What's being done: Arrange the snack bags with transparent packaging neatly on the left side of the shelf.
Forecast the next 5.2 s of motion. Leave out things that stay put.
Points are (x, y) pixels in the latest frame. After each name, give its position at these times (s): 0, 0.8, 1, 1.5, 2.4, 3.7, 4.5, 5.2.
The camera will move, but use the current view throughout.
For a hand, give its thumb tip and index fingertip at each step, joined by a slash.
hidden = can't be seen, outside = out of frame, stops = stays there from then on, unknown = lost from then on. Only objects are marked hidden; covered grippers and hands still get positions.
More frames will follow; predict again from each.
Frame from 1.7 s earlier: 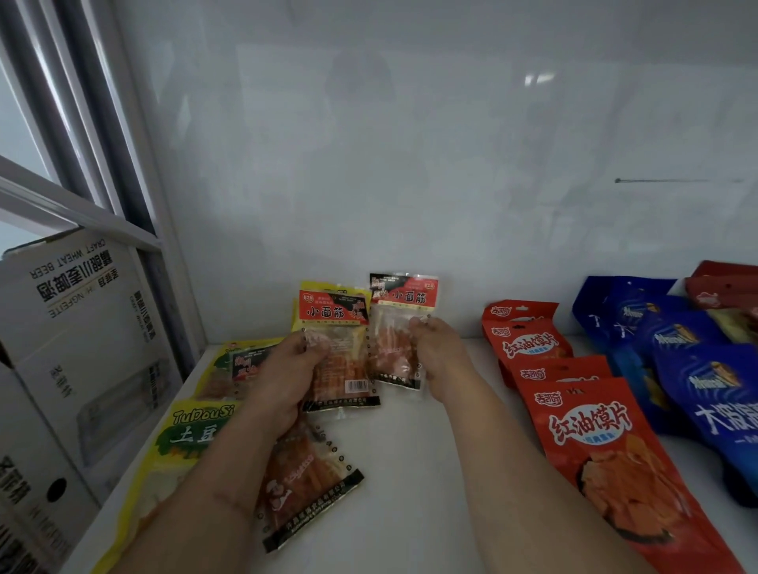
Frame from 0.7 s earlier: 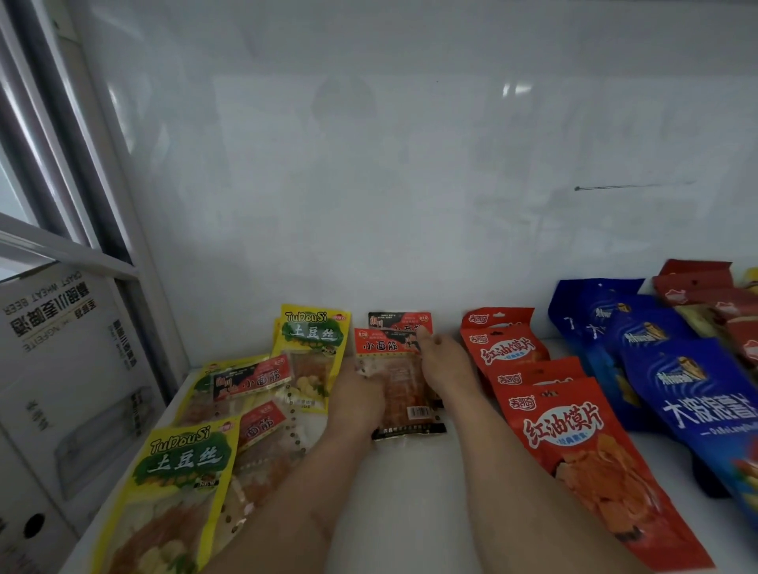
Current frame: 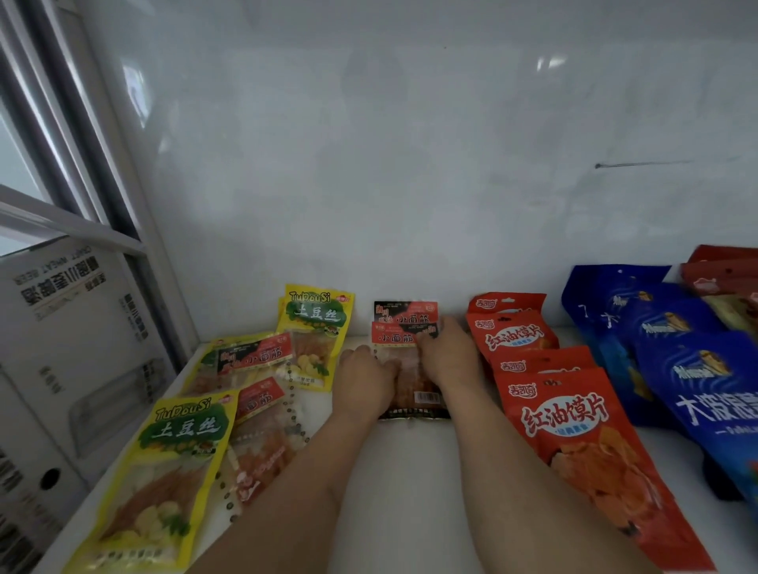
transparent snack bag with red header: (257, 362) (257, 362) (257, 362) (266, 353) (346, 315) (427, 372) (414, 370) (430, 366)
transparent snack bag with red header: (263, 440) (263, 440) (263, 440) (264, 458) (284, 409) (401, 456) (423, 450) (425, 450)
left hand: (394, 357)/(372, 362) (247, 360)/(230, 357) (252, 379)/(227, 384) (271, 408)/(230, 377) (287, 400)/(262, 354) (379, 444)/(374, 433) (416, 393)/(383, 393) (418, 381)/(399, 388)
right hand: (421, 332)/(426, 333) (314, 380)/(326, 370) (292, 377)/(303, 375) (277, 383)/(283, 388) (346, 343)/(334, 343) (456, 387)/(459, 410) (450, 410)/(461, 395) (454, 416)/(463, 401)

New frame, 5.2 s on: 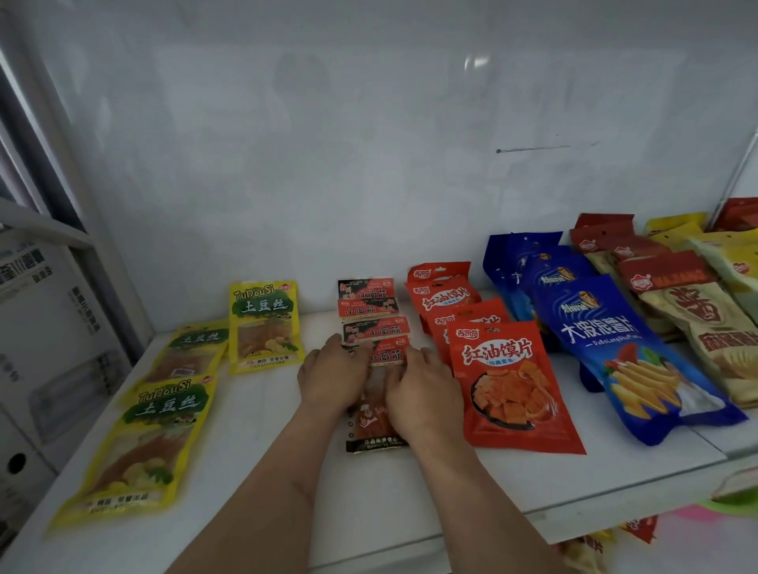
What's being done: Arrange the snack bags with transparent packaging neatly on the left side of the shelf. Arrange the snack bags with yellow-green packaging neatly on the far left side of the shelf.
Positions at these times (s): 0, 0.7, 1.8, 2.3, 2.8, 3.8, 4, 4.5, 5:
yellow-green snack bag: (264, 325) (264, 325) (263, 325) (286, 326) (288, 327) (296, 324) (292, 322) (286, 317) (270, 296)
yellow-green snack bag: (232, 309) (232, 309) (232, 309) (232, 309) (232, 309) (221, 320) (211, 326) (197, 333) (233, 349)
yellow-green snack bag: (185, 354) (185, 354) (193, 359) (202, 358) (192, 365) (141, 381) stops
left hand: (365, 339)/(350, 350) (329, 327)/(299, 328) (208, 377)/(179, 372) (217, 360)/(184, 346) (215, 331)/(194, 344) (211, 338)/(205, 335) (195, 330)/(196, 332) (186, 325)/(195, 333) (221, 345)/(218, 357)
right hand: (395, 361)/(404, 350) (368, 345)/(378, 337) (267, 328)/(301, 321) (286, 338)/(310, 317) (286, 335)/(312, 315) (281, 338)/(312, 324) (274, 332)/(305, 320) (291, 331)/(298, 319) (270, 306)/(296, 313)

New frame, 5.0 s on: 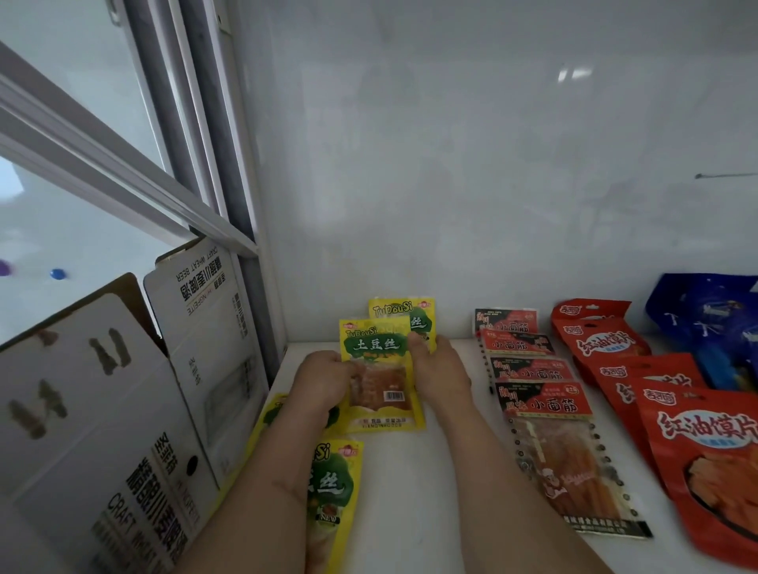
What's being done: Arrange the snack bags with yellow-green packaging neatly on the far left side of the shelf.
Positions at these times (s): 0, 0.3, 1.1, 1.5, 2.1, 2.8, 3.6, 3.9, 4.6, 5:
yellow-green snack bag: (380, 374) (393, 383) (392, 384) (394, 365) stops
yellow-green snack bag: (328, 507) (328, 507) (328, 507) (328, 507) outside (418, 514) (399, 438) (423, 420) (387, 391) (393, 384)
yellow-green snack bag: (271, 420) (271, 420) (271, 420) (271, 420) (298, 446) (290, 484) (309, 483) (368, 471) (395, 474) (393, 469)
left hand: (363, 366)/(357, 377) (374, 369)/(362, 389) (366, 344)/(355, 347) (324, 359)/(298, 359) (302, 434)/(269, 465) (265, 477)/(246, 465) (307, 475)/(292, 451) (355, 470)/(334, 428) (371, 445)/(340, 419) (370, 425)/(344, 402)
right hand: (413, 330)/(429, 338) (408, 346)/(420, 347) (416, 351)/(435, 337) (376, 443)/(403, 441) (415, 478)/(416, 486) (426, 451)/(438, 445) (428, 406)/(426, 406) (429, 383)/(421, 409) (421, 402)/(444, 384) (409, 408)/(429, 401)

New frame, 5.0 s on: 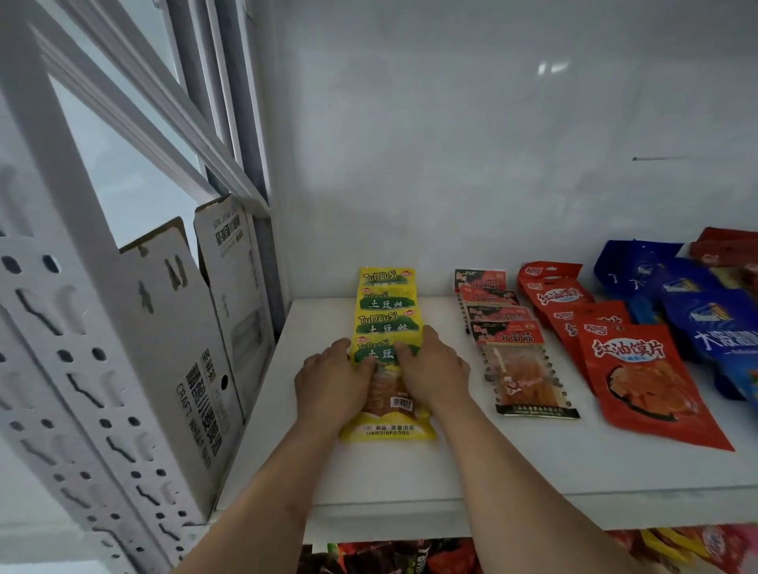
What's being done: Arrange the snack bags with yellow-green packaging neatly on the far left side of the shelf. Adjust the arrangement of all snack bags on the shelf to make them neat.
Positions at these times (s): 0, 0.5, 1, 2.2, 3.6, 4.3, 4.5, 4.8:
yellow-green snack bag: (387, 277) (387, 277) (387, 277) (372, 291) (384, 289) stops
left hand: (370, 351)/(347, 338) (388, 312)/(355, 312) (386, 315)/(355, 309) (401, 380)/(369, 324) (367, 268)/(366, 292) (414, 307)/(390, 294) (488, 338)/(457, 307) (573, 410)/(510, 348)
right hand: (400, 339)/(416, 337) (400, 307)/(421, 307) (400, 303)/(414, 310) (382, 275)/(389, 276) (393, 266)/(393, 286) (442, 283)/(441, 281) (510, 289)/(502, 290) (518, 317)/(517, 305)

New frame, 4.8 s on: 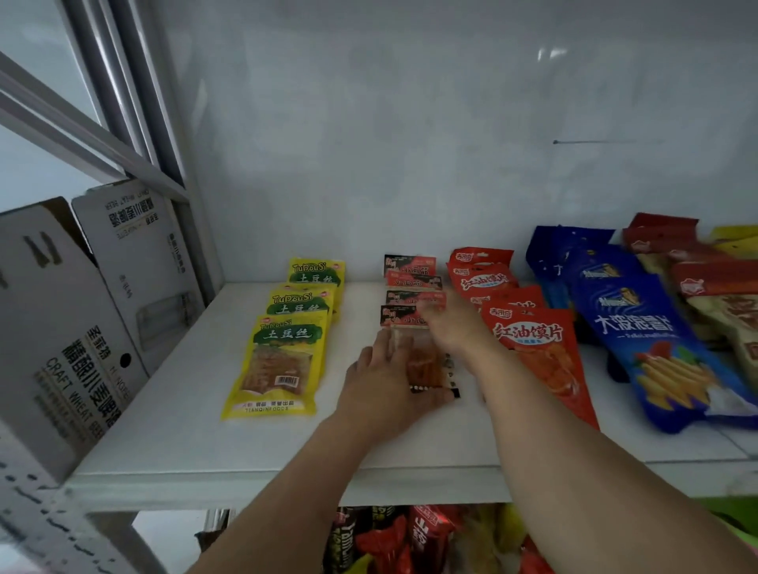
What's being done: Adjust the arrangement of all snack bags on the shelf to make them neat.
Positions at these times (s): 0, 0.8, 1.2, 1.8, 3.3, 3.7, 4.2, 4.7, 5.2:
transparent snack bag with red header: (419, 353) (423, 350) (417, 346) (414, 349) (400, 344) stops
red snack bag: (545, 361) (545, 361) (545, 361) (545, 361) (545, 361) (533, 364) (527, 353) (543, 353) (529, 348)
red snack bag: (509, 298) (509, 298) (509, 298) (509, 298) (509, 298) (509, 298) (502, 291) (481, 294) (470, 298)
left hand: (451, 389)/(407, 330) (446, 380)/(411, 321) (443, 374)/(407, 320) (439, 374)/(405, 320) (472, 335)/(437, 292) (518, 344)/(498, 342) (513, 326)/(486, 306) (530, 326)/(501, 294) (560, 365)/(523, 322)
right hand: (415, 299)/(423, 288) (405, 274)/(414, 279) (381, 260)/(403, 263) (385, 258)/(392, 271) (461, 272)/(471, 259) (539, 327)/(554, 306) (527, 312)/(541, 294) (505, 274)/(510, 259) (470, 265)/(474, 256)

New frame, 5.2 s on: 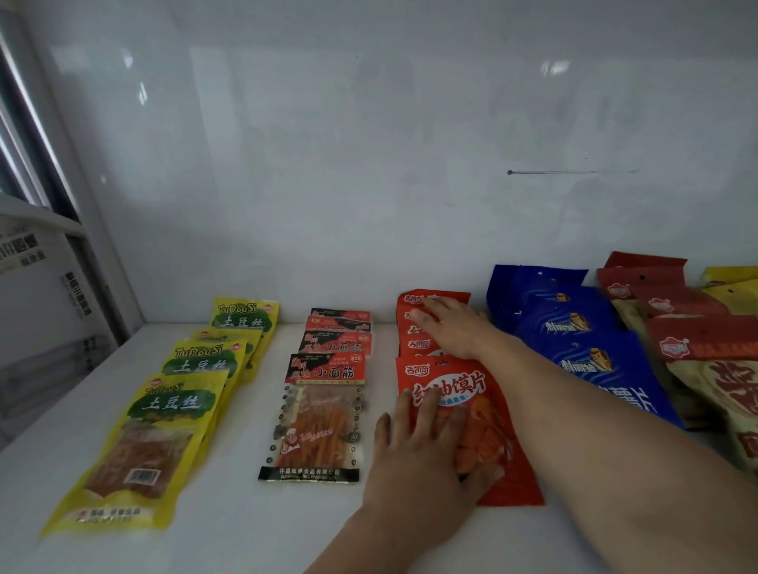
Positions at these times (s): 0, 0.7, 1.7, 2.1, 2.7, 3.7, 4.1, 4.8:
red snack bag: (464, 428) (457, 435) (457, 435) (459, 430) (438, 425) stops
blue potato chip bag: (610, 376) (610, 376) (610, 376) (610, 376) (610, 376) (614, 437) (608, 432) (668, 434)
left hand: (498, 457)/(462, 391) (483, 465)/(454, 396) (464, 430)/(431, 383) (464, 428)/(429, 379) (570, 423)/(527, 381) (575, 383)/(529, 354) (601, 366)/(518, 338) (694, 437)/(621, 373)
right hand: (413, 311)/(426, 297) (401, 319)/(411, 338) (450, 366)/(460, 349) (455, 359)/(463, 347) (596, 354)/(584, 339) (589, 357)/(604, 359) (564, 310)/(580, 317) (539, 297)/(543, 276)

